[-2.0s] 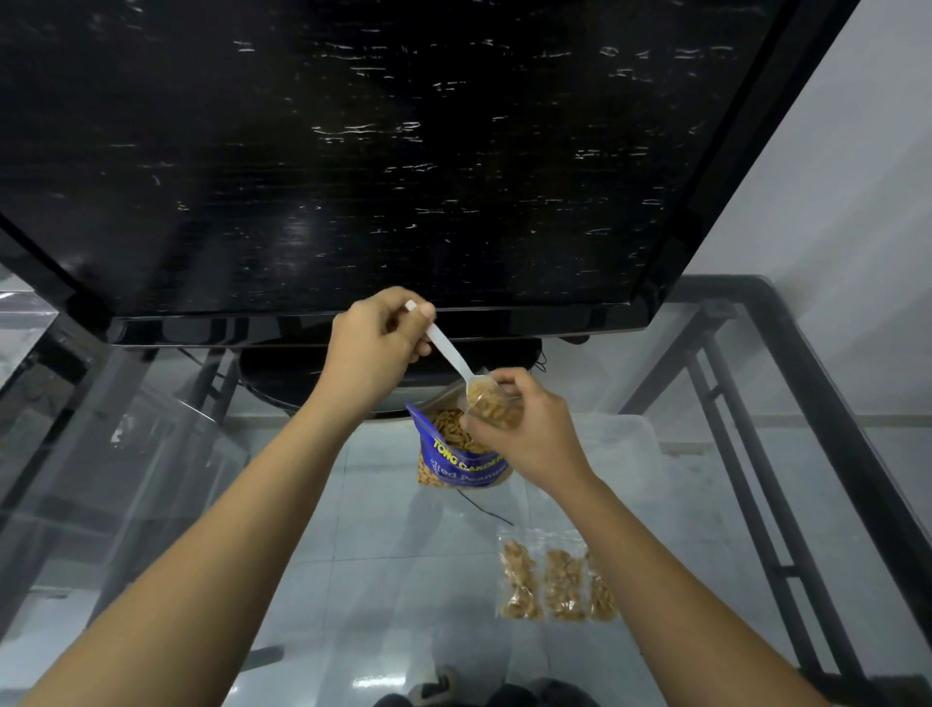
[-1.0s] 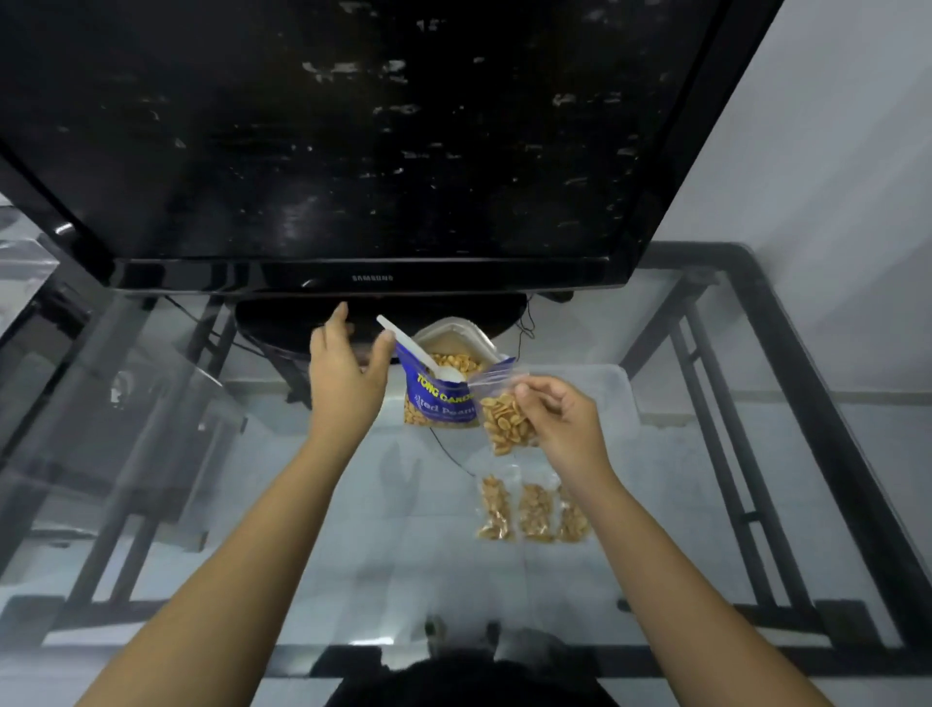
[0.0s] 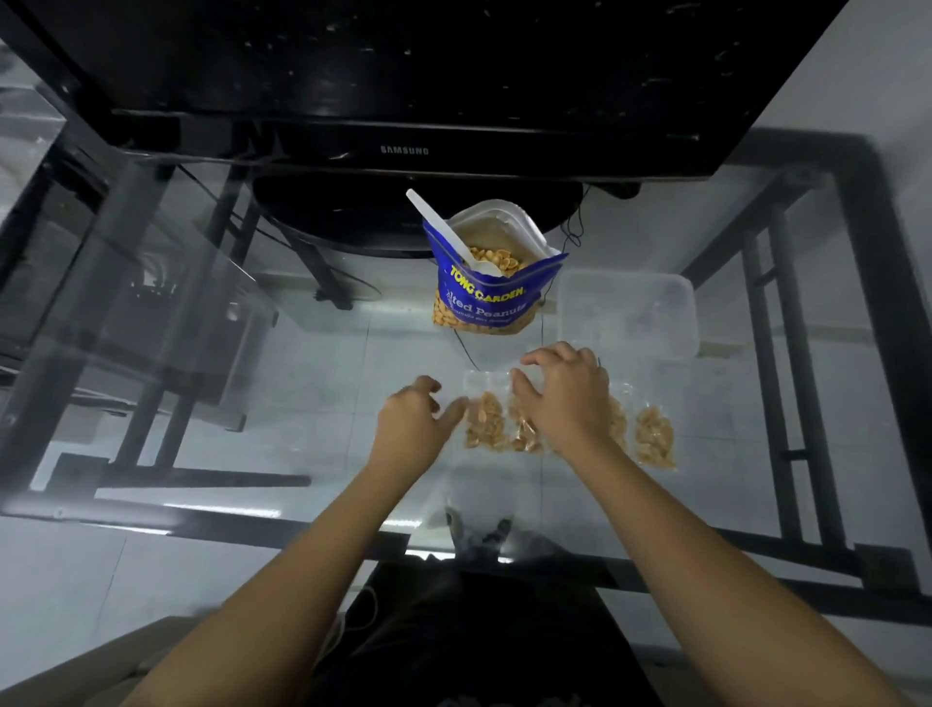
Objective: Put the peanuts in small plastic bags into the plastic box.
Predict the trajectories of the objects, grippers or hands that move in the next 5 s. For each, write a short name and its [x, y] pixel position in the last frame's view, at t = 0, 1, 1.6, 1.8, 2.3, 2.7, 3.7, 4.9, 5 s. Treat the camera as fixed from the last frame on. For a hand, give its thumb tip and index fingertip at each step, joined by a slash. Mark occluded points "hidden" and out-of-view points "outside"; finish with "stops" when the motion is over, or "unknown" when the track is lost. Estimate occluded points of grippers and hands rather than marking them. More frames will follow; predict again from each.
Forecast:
white plastic spoon: [450, 236] [379, 303] [384, 334] stops
left hand: [464, 391]/[435, 381] [379, 319]/[381, 316] [394, 324]/[381, 297] [437, 251]/[441, 187] [421, 251]/[429, 237] [428, 248]/[432, 238] [449, 244]/[445, 233] [463, 383]/[461, 368] [460, 385]/[458, 369]
right hand: [519, 366]/[526, 357] [551, 260]/[551, 241] [550, 261]/[551, 239] [530, 274]/[541, 238] [542, 262]/[544, 262] [539, 254]/[543, 256] [532, 252]/[537, 251] [499, 383]/[501, 363] [501, 385]/[503, 361]

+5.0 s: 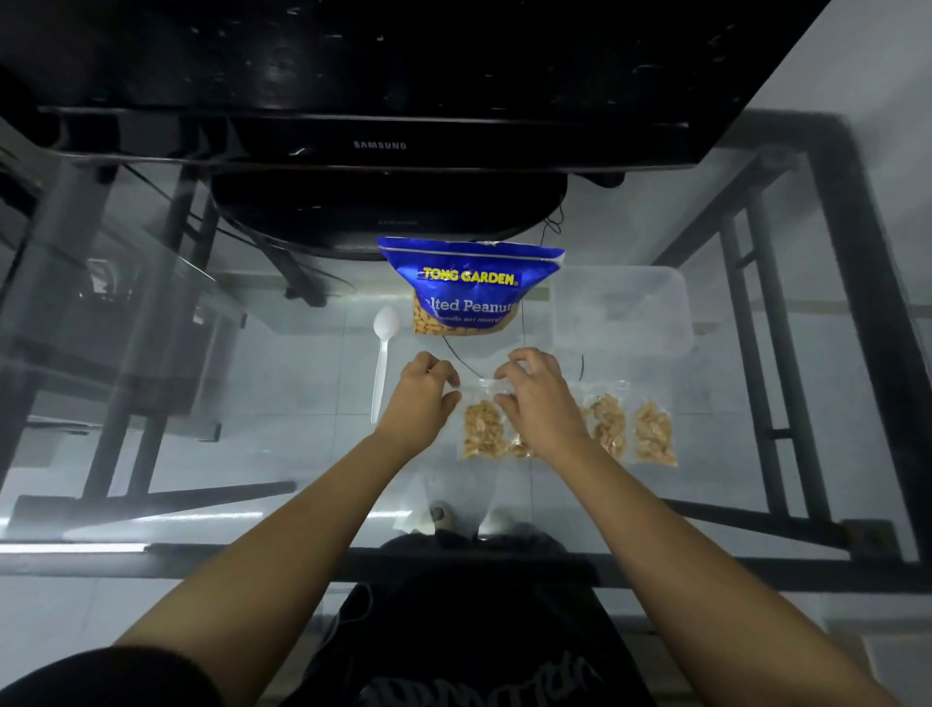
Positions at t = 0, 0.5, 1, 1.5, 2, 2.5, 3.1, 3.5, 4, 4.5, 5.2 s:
small clear bag of peanuts: [482, 424] [485, 418] [494, 408] [497, 405] [454, 422] [460, 430] stops
small clear bag of peanuts: [518, 443] [518, 443] [518, 443] [518, 443] [518, 443] [519, 428] [547, 372] [563, 378] [498, 434] [505, 448] [505, 448]
small clear bag of peanuts: [568, 427] [568, 427] [568, 427] [568, 427] [568, 427] [568, 427] [568, 427] [568, 427] [568, 427] [572, 434] [597, 378]
left hand: [455, 393]/[452, 377] [469, 389]/[464, 386] [496, 375]/[493, 372] [463, 366]/[459, 370] [447, 423]/[436, 419] [486, 402]/[471, 364] [534, 332]/[521, 328] [520, 342]/[501, 338] [489, 414]/[478, 430] [522, 413]/[516, 385] [561, 338]/[557, 315]
right hand: [498, 392]/[498, 366] [495, 393]/[498, 390] [506, 370]/[500, 369] [505, 362]/[504, 369] [538, 388]/[541, 365] [526, 400]/[523, 395] [551, 335]/[547, 337] [565, 336]/[558, 337] [584, 407]/[570, 376] [570, 405]/[567, 399] [587, 333]/[581, 333]

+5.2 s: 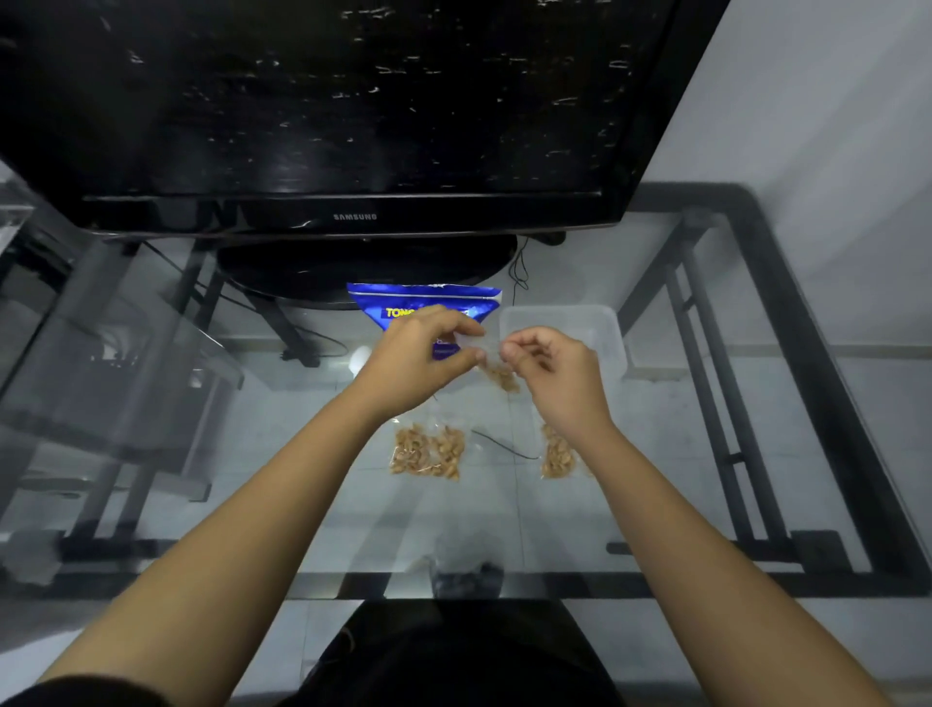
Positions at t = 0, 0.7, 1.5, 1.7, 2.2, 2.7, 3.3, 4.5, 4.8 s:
small clear bag of peanuts: [499, 372] [513, 382] [481, 454] [484, 458] stops
small clear bag of peanuts: [558, 450] [558, 450] [558, 450] [555, 444] [545, 431] [552, 401] [549, 390] [511, 453] [512, 455]
left hand: [483, 350]/[481, 333] [480, 348]/[469, 351] [478, 445]/[466, 456] [469, 442]/[455, 426] [536, 428]/[531, 398] [532, 378]/[533, 370] [532, 369]/[528, 375] [514, 426]/[488, 427] [539, 415]/[527, 409]
right hand: [506, 347]/[501, 347] [536, 340]/[527, 348] [564, 409]/[553, 394] [566, 423]/[556, 403] [553, 423]/[556, 419] [567, 366]/[568, 368] [563, 360]/[560, 365] [606, 446]/[599, 432] [592, 440]/[593, 425]

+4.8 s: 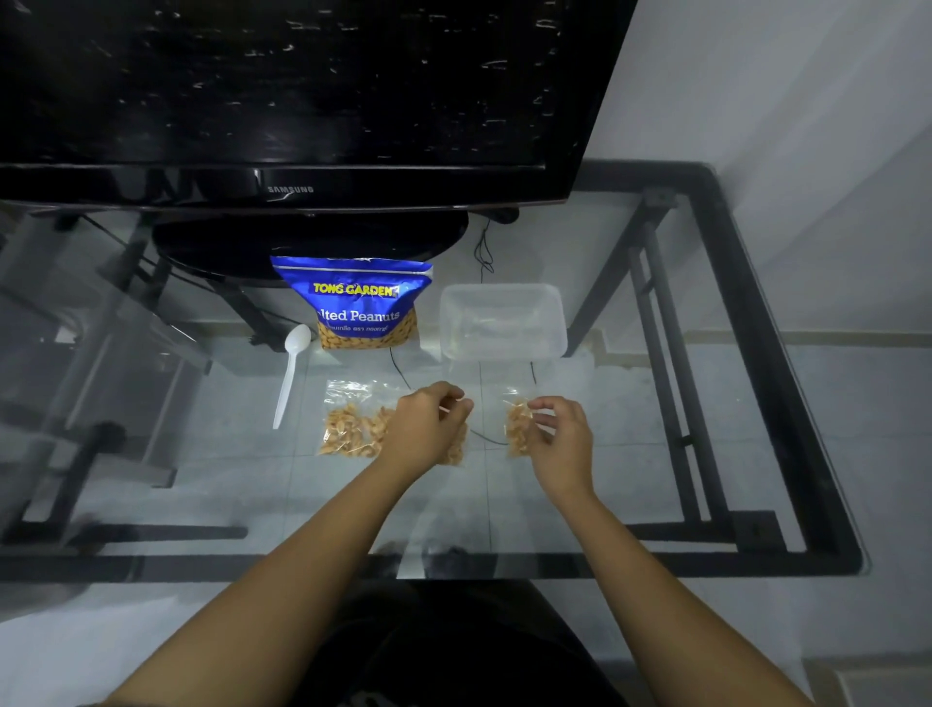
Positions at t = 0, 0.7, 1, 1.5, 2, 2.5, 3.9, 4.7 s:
small clear bag of peanuts: [419, 446] [419, 446] [419, 446] [419, 446] [419, 446] [419, 446] [419, 446] [460, 430]
small clear bag of peanuts: [520, 424] [493, 402] [496, 405] [499, 414] [495, 437] [496, 435] [496, 435] [527, 430]
clear plastic box lid: [502, 321] [502, 321] [502, 321] [502, 321] [502, 321] [505, 320] [626, 371] [626, 371]
left hand: [468, 396]/[460, 390] [477, 367]/[479, 360] [480, 366]/[478, 368] [485, 415]/[485, 398] [482, 413]/[454, 404] [460, 343]/[442, 333] [424, 407]/[407, 384] [479, 422]/[442, 403]
right hand: [525, 421]/[526, 406] [503, 369]/[501, 366] [505, 364]/[503, 368] [521, 372]/[516, 374] [520, 385]/[534, 379] [548, 346]/[565, 332] [547, 431]/[556, 401] [529, 433]/[537, 405]

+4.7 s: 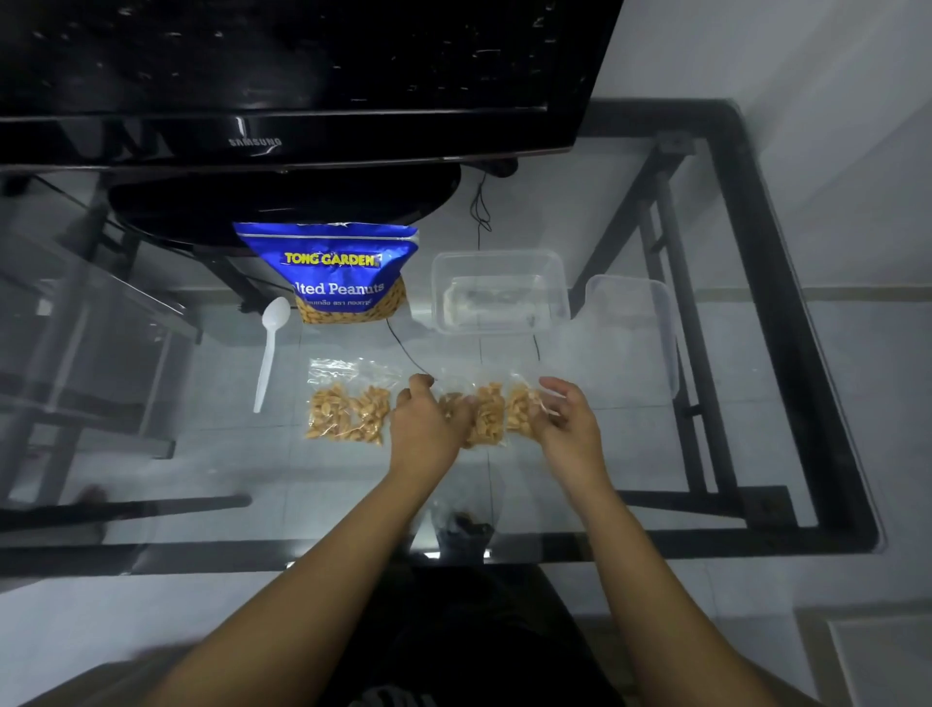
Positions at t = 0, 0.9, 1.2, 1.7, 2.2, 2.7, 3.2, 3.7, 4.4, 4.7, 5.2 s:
small clear bag of peanuts: [328, 405] [328, 405] [328, 405] [328, 405] [330, 407] [441, 413] [483, 294] stops
small clear bag of peanuts: [370, 407] [370, 407] [370, 407] [371, 409] [371, 410] [481, 405] [515, 297] stops
small clear bag of peanuts: [450, 408] [474, 314] [474, 284] [464, 303] [464, 303] [464, 303] hidden hidden hidden hidden hidden
small clear bag of peanuts: [486, 410] [506, 313] [500, 286] [489, 302] [489, 302] [489, 302] hidden hidden hidden hidden hidden
small clear bag of peanuts: [523, 407] [528, 307] [519, 281] [510, 289] [509, 306] [509, 306] hidden hidden hidden hidden hidden
clear plastic box lid: [631, 340] [631, 340] [631, 340] [631, 340] [631, 340] [631, 340] [631, 340] [631, 340] [649, 277] [550, 284] [501, 290]
left hand: [470, 400]/[431, 379] [486, 314]/[479, 305] [477, 283]/[468, 276] [432, 307]/[427, 290] [329, 424]/[318, 393] [433, 425]/[438, 389] [464, 303]/[473, 275] [439, 313]/[434, 281] [446, 314]/[438, 283] [477, 262]/[475, 253] [436, 291]/[430, 279]
right hand: [524, 411]/[533, 381] [525, 314]/[547, 283] [523, 284]/[542, 246] [503, 296]/[512, 264] [359, 427]/[372, 395] [478, 430]/[476, 395] [521, 314]/[519, 284] [589, 357]/[652, 333] [653, 306]/[704, 282] [612, 265]/[624, 253] [567, 274]/[572, 258]

